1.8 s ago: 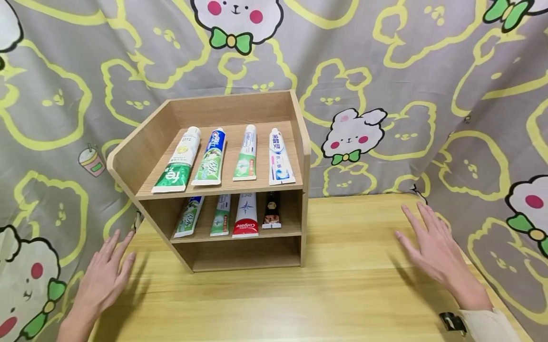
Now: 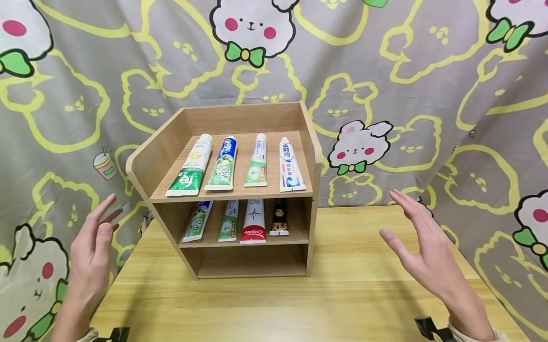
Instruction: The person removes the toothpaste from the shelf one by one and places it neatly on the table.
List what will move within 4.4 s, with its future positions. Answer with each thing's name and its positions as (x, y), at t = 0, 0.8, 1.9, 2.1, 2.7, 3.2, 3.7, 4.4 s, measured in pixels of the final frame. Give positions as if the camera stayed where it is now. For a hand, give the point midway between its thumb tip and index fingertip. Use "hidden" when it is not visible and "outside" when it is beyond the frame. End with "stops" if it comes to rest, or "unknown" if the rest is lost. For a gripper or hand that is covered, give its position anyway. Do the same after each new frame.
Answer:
white and blue toothpaste tube: (289, 166) (289, 166) (289, 166) (289, 166) (289, 166) (289, 166) (268, 154) (261, 145)
left hand: (106, 211) (109, 175) (134, 150) stops
right hand: (390, 214) (357, 188) (299, 158) (285, 154) (255, 154) (269, 167) (277, 178) (269, 167)

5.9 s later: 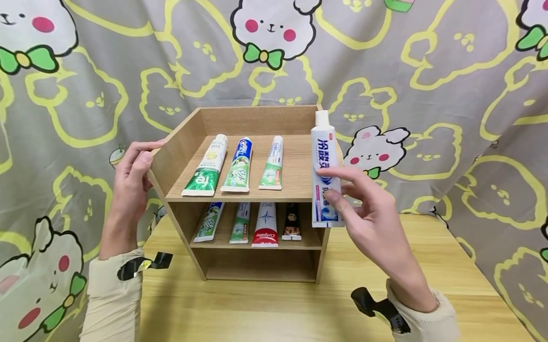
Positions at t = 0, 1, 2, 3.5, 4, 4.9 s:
white and blue toothpaste tube: (325, 171) (379, 185) (372, 200) (358, 220) (356, 229) (353, 231)
right hand: (325, 184) (377, 199) (370, 206) (356, 229) (354, 235) (353, 241)

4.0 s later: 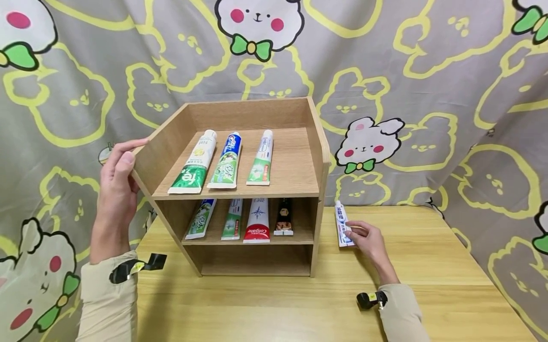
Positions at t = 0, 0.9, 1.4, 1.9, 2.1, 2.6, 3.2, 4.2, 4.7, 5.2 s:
right hand: (349, 229) (347, 235) (348, 237) (351, 231) (354, 225) (355, 209) (364, 202) (286, 204) (258, 165) (247, 157)

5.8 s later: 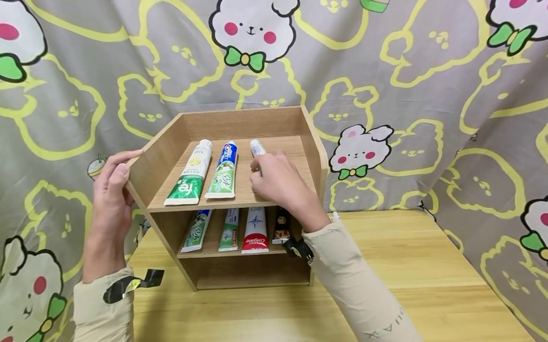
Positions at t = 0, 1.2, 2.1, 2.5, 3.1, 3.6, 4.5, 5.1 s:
slim white and light green toothpaste tube: (259, 152) (268, 156) (303, 169) (342, 185) (365, 194) (370, 197) (367, 214) (360, 226)
right hand: (253, 173) (263, 167) (304, 198) (343, 214) (369, 212) (374, 210) (370, 223) (368, 236)

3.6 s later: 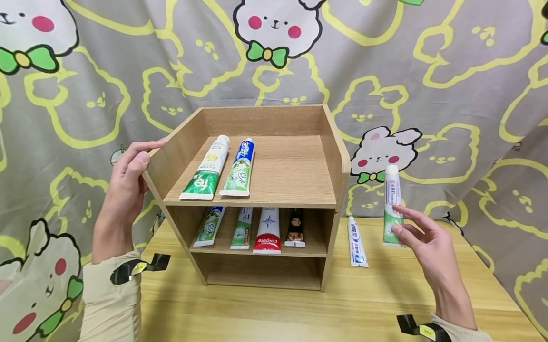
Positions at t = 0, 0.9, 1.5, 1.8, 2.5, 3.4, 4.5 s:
slim white and light green toothpaste tube: (393, 205) (389, 222) (380, 234) (380, 241) (379, 241) (384, 244) (384, 244)
right hand: (396, 219) (391, 232) (386, 244) (387, 249) (387, 252) (389, 239) (401, 220)

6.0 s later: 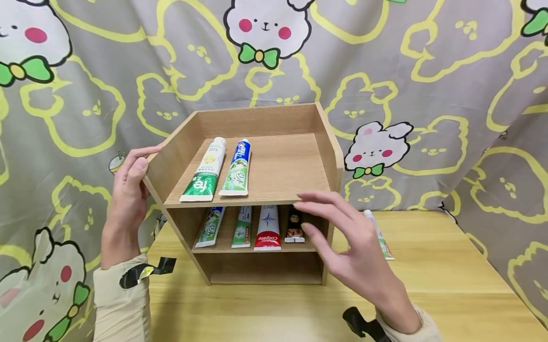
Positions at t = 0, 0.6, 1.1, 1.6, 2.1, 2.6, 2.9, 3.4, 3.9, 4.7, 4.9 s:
blue and green Crest toothpaste tube: (238, 168) (238, 168) (238, 168) (238, 168) (235, 166) (239, 161) (249, 158) (250, 158) (257, 167) (270, 194) (278, 195)
right hand: (299, 217) (253, 175) (240, 160) (220, 158) (226, 167) (230, 161) (241, 152) (246, 158) (256, 167) (274, 210) (283, 217)

